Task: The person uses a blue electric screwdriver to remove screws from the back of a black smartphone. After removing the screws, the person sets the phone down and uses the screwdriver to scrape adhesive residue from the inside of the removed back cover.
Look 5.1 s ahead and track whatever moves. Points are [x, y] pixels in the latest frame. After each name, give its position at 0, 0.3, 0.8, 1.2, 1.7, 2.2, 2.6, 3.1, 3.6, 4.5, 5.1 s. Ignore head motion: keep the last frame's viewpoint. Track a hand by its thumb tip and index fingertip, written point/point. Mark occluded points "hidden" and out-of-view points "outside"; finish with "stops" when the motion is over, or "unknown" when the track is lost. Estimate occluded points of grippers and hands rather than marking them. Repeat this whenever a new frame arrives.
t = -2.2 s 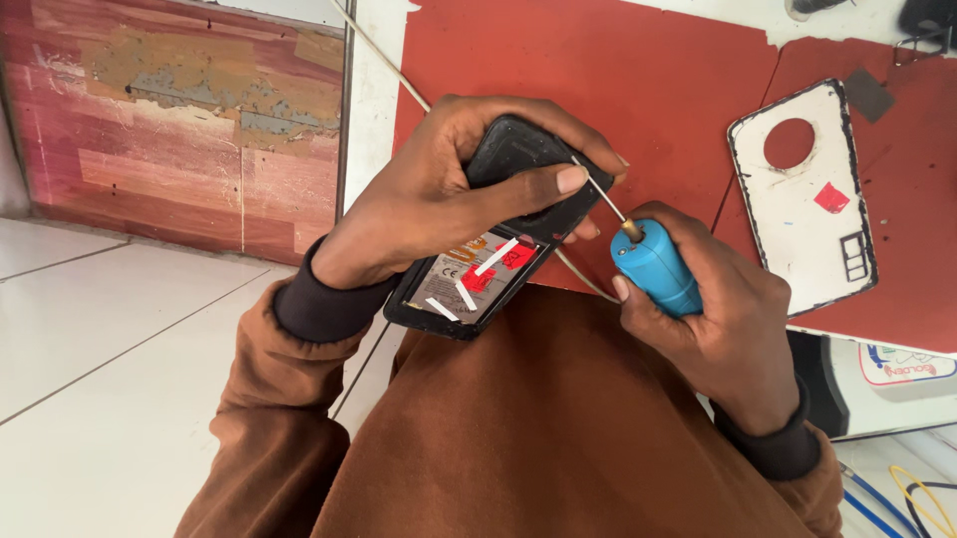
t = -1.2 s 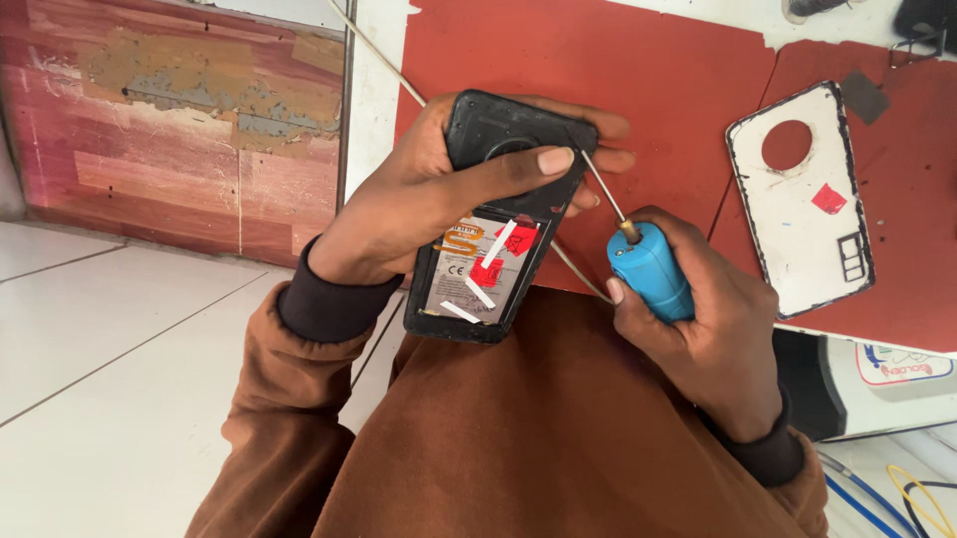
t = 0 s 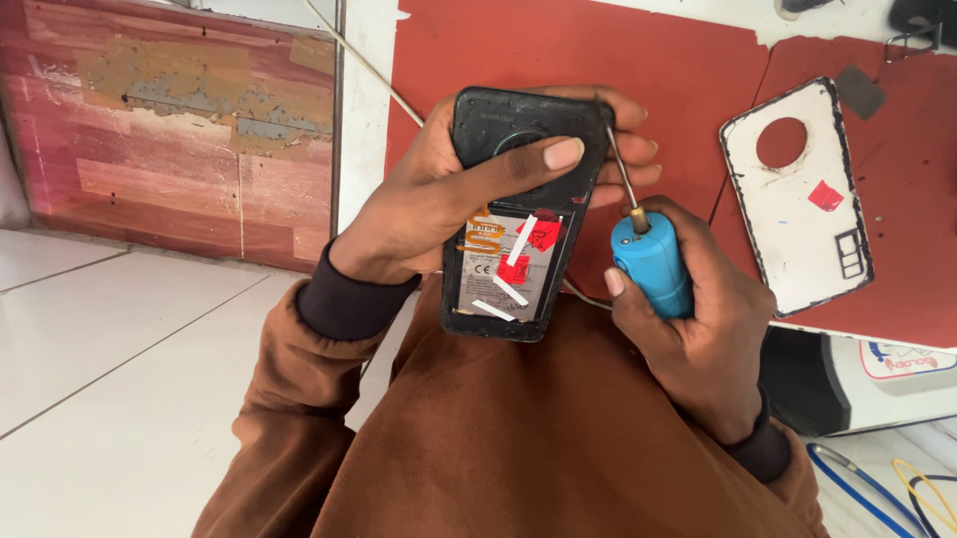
black smartphone with exposed battery: [516, 214] [523, 210] [520, 205] [524, 209] [524, 207] [541, 155] [585, 267] [565, 160] [566, 125] [587, 143] [585, 142]
blue electric screwdriver: [652, 265] [657, 264] [651, 276] [651, 270] [657, 273] [708, 279] [825, 231] [801, 272] [578, 328] [594, 314] [593, 314]
left hand: [564, 148]/[611, 120] [559, 135]/[616, 95] [552, 129]/[608, 97] [564, 138]/[617, 113] [557, 128]/[619, 95] outside [454, 88]/[626, 60] [552, 93]/[637, 82] [556, 66]/[617, 30] [551, 44]/[640, 38] [559, 49]/[648, 33]
right hand: [616, 269]/[646, 214] [620, 268]/[648, 213] [611, 280]/[642, 221] [612, 272]/[646, 217] [618, 279]/[648, 222] [623, 307]/[696, 219] [743, 236]/[821, 175] [785, 293]/[765, 221] [556, 358]/[533, 277] [567, 338]/[555, 264] [570, 337]/[561, 262]

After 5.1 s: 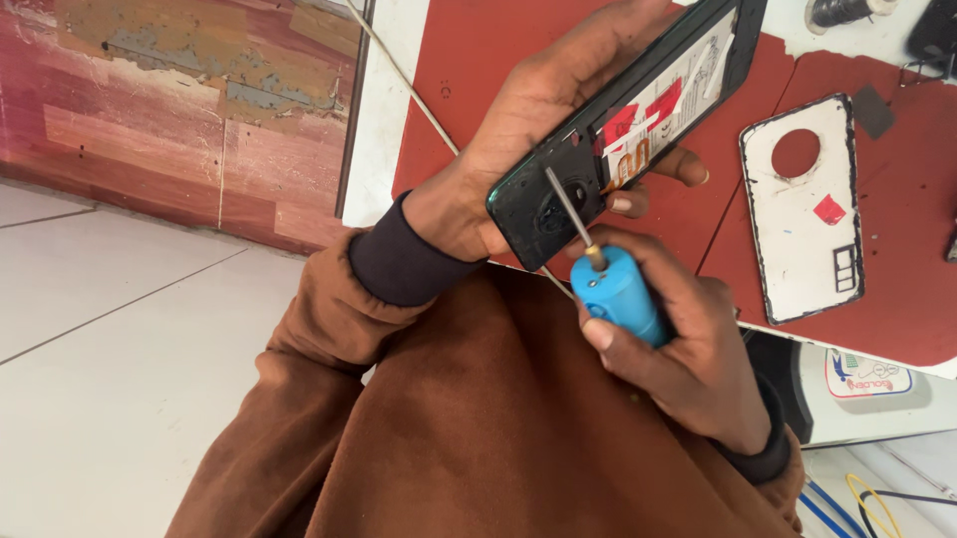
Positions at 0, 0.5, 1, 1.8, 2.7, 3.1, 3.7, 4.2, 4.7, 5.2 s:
black smartphone with exposed battery: [628, 127] [632, 133] [634, 131] [631, 144] [595, 166] [579, 173] [559, 175] [515, 254] [590, 194] [566, 228]
blue electric screwdriver: [616, 299] [628, 292] [628, 288] [652, 279] [678, 263] [697, 256] [703, 255] [796, 256] [734, 272] [715, 278]
left hand: [624, 26]/[702, 26] [618, 3]/[720, 42] outside/[724, 35] [633, 110]/[672, 27] [590, 60]/[667, 117] [576, 64]/[670, 109] [550, 50]/[660, 91] [589, 232]/[694, 190] [622, 128]/[710, 47] [643, 159]/[672, 141]
right hand: [593, 320]/[587, 247] [593, 313]/[598, 246] [596, 305]/[598, 240] [615, 287]/[624, 222] [648, 267]/[658, 200] [665, 254]/[680, 193] [670, 254]/[694, 192] [771, 238]/[801, 187] [699, 286]/[712, 208] [682, 298]/[688, 210]

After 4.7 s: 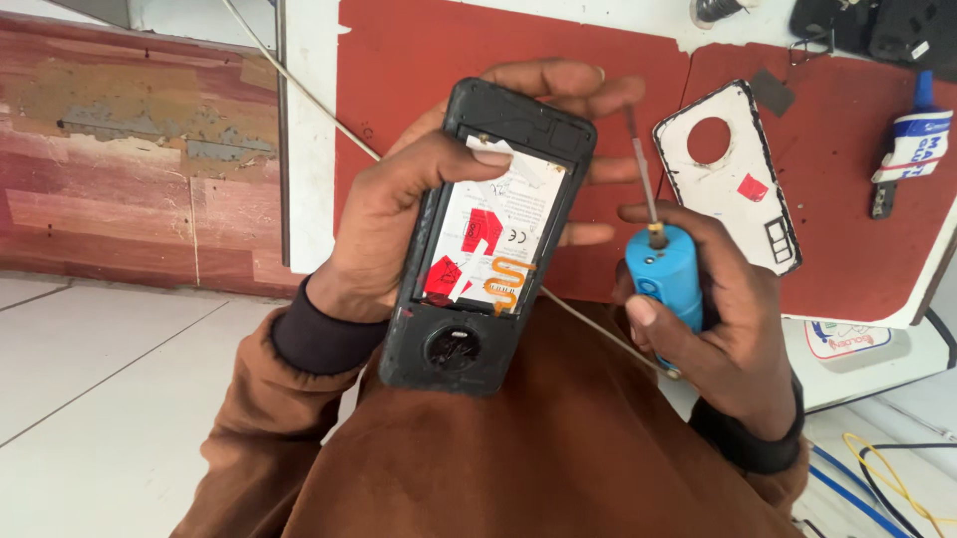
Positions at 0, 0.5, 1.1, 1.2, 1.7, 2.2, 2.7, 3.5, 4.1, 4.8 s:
black smartphone with exposed battery: [487, 239] [479, 270] [479, 275] [480, 274] [483, 271] [481, 270] [478, 268] stops
blue electric screwdriver: [665, 281] [653, 287] [640, 273] [642, 272] [642, 257] [637, 268] [645, 273] [648, 274] [657, 276] [661, 278]
left hand: [499, 176]/[579, 83] [537, 196]/[569, 171] [549, 204]/[579, 183] [548, 204]/[577, 182] [549, 200]/[575, 181] [551, 195]/[570, 187] [540, 195]/[553, 181] [545, 197]/[551, 174] [545, 197]/[552, 169] [542, 203]/[546, 164]
right hand: [633, 301]/[639, 219] [624, 310]/[620, 222] [607, 299]/[604, 226] [609, 298]/[604, 224] [614, 285]/[611, 208] [607, 292]/[607, 221] [611, 297]/[618, 230] [613, 298]/[621, 230] [620, 299]/[630, 232] [627, 302]/[633, 236]

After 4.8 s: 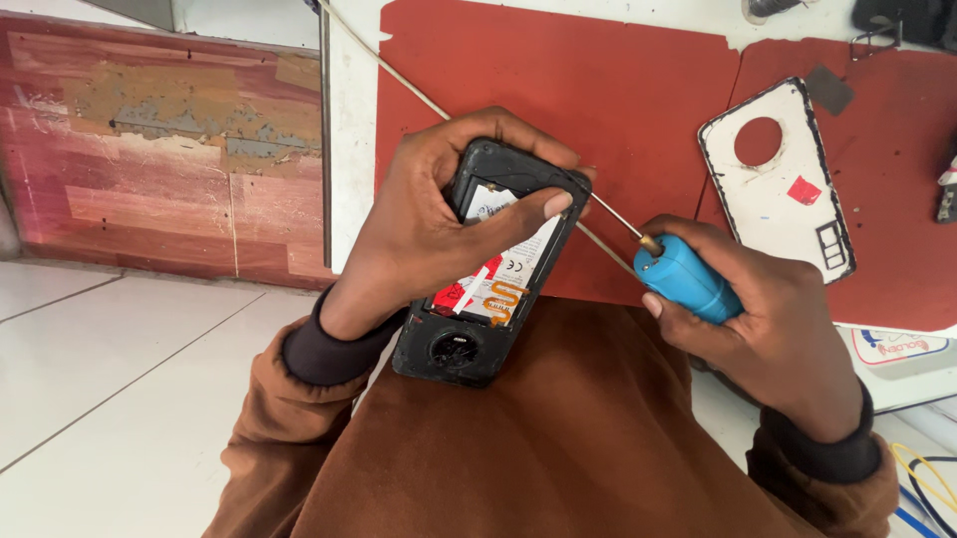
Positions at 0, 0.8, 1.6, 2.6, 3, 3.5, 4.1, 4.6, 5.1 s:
black smartphone with exposed battery: [490, 265] [489, 262] [533, 267] [604, 152] [536, 167] [519, 220] [529, 213] stops
blue electric screwdriver: [685, 279] [704, 282] [750, 275] [730, 262] [688, 301] [623, 292] stops
left hand: [558, 204]/[563, 165] [539, 198]/[554, 143] [500, 137]/[605, 129] [637, 184]/[609, 85] [434, 51]/[597, 38] [476, 109]/[595, 73] [487, 112]/[591, 75] [486, 111]/[594, 82] [490, 117]/[586, 77]
right hand: [648, 304]/[655, 236] [673, 301]/[674, 235] [721, 273]/[730, 212] [706, 243]/[727, 194] [655, 319]/[665, 237] [600, 317]/[603, 247] stops

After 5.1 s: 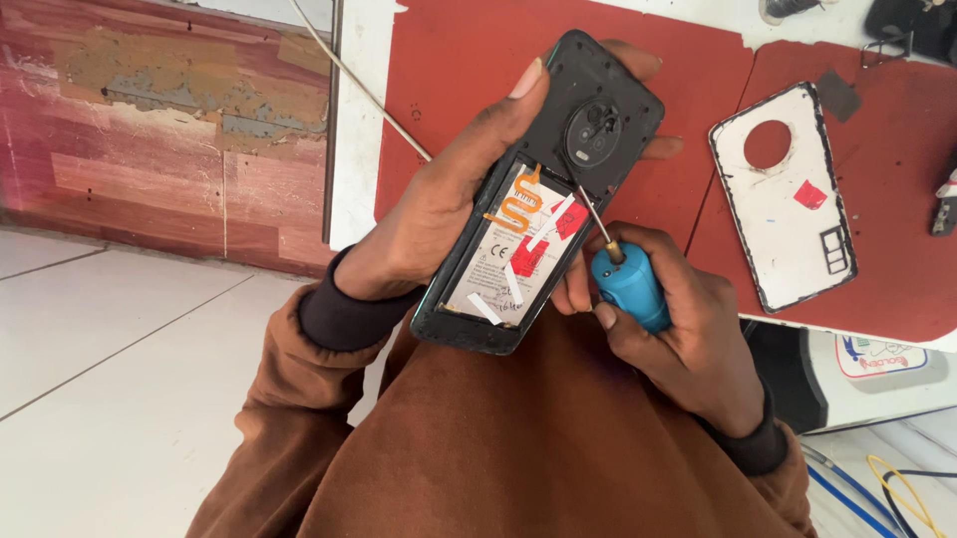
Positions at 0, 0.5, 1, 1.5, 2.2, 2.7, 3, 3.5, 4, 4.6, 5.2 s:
black smartphone with exposed battery: [540, 196] [542, 199] [535, 196] [473, 220] [442, 224] [430, 237] [432, 244] [427, 232] [438, 235] [480, 225] [514, 226]
blue electric screwdriver: [630, 285] [632, 285] [642, 283] [633, 295] [629, 303] [671, 307] [641, 309] [647, 301] [641, 298] [627, 296] [656, 276]
left hand: [514, 94]/[610, 63] [517, 75]/[620, 71] [511, 76]/[620, 82] [501, 85]/[607, 155] [497, 104]/[593, 168] [498, 132]/[581, 209] [497, 156]/[607, 171] [454, 170]/[558, 156] [517, 148]/[605, 188] [529, 120]/[606, 134] [543, 117]/[621, 83]
right hand: [604, 304]/[608, 243] [612, 303]/[610, 240] [614, 307]/[621, 243] [607, 318]/[609, 254] [604, 326]/[608, 261] [638, 322]/[645, 260] [621, 336]/[620, 265] [631, 333]/[628, 257] [622, 328]/[623, 251] [599, 314]/[611, 252] [621, 289]/[638, 229]

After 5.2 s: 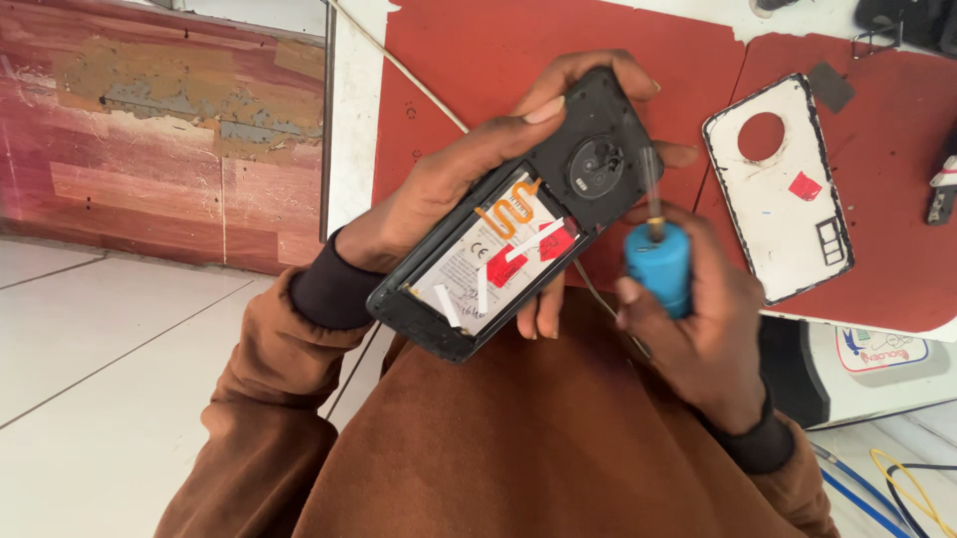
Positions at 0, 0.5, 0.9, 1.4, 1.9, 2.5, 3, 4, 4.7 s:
black smartphone with exposed battery: [516, 217] [526, 162] [558, 157] [567, 161] [565, 188] [554, 185] [546, 200] [527, 215] [495, 241]
blue electric screwdriver: [658, 267] [672, 291] [659, 296] [660, 294] [676, 301] [677, 306] [679, 299] [682, 286] [677, 282]
left hand: [544, 104]/[621, 72] [558, 131]/outside [588, 143]/[538, 12] [612, 152]/[569, 66] [615, 183]/[603, 96] [623, 172]/[603, 91] [613, 190]/[614, 120] [611, 198]/[614, 133] [591, 218]/[591, 167]
right hand: [623, 282]/[639, 221] [635, 304]/[639, 229] [628, 307]/[616, 250] [625, 304]/[617, 256] [642, 317]/[634, 263] [648, 320]/[631, 269] [646, 318]/[635, 260] [650, 311]/[650, 249] [647, 313]/[647, 244]

